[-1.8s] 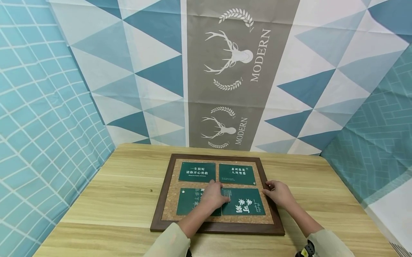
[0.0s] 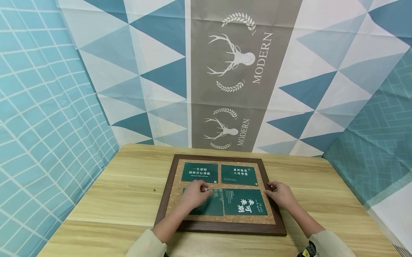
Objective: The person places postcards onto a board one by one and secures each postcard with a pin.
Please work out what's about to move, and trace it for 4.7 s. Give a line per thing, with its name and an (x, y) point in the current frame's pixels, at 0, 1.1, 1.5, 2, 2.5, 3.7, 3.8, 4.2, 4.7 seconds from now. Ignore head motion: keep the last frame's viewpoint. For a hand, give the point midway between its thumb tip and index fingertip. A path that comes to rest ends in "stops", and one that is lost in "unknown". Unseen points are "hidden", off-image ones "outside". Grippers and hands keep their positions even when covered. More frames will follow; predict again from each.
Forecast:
left hand: (207, 192) (169, 189) (159, 189) (149, 188) (146, 192) (149, 192) stops

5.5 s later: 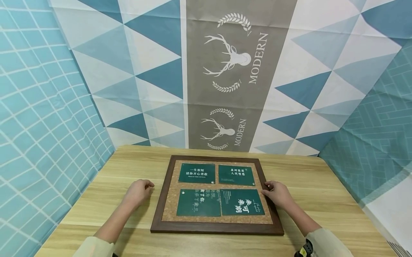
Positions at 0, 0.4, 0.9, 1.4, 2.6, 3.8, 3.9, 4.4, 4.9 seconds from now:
small metal thumbtack: hidden (153, 188) (154, 189) (154, 189) (158, 187) (164, 187) (165, 187) (167, 187) (172, 188)
left hand: (147, 190) (148, 190) (148, 191) (148, 192) (152, 188) (159, 188) (160, 188) (161, 189) (166, 190)

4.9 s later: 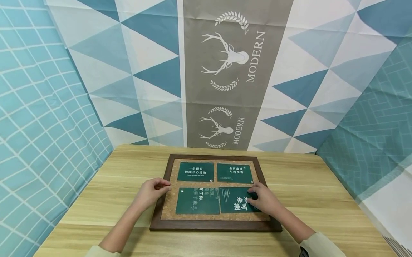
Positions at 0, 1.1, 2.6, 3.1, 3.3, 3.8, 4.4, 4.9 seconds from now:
small metal thumbtack: (171, 187) (184, 187) (210, 196) (219, 202) (222, 204) (226, 208) stops
left hand: (165, 188) (179, 189) (207, 198) (216, 205) (220, 208) (223, 211) stops

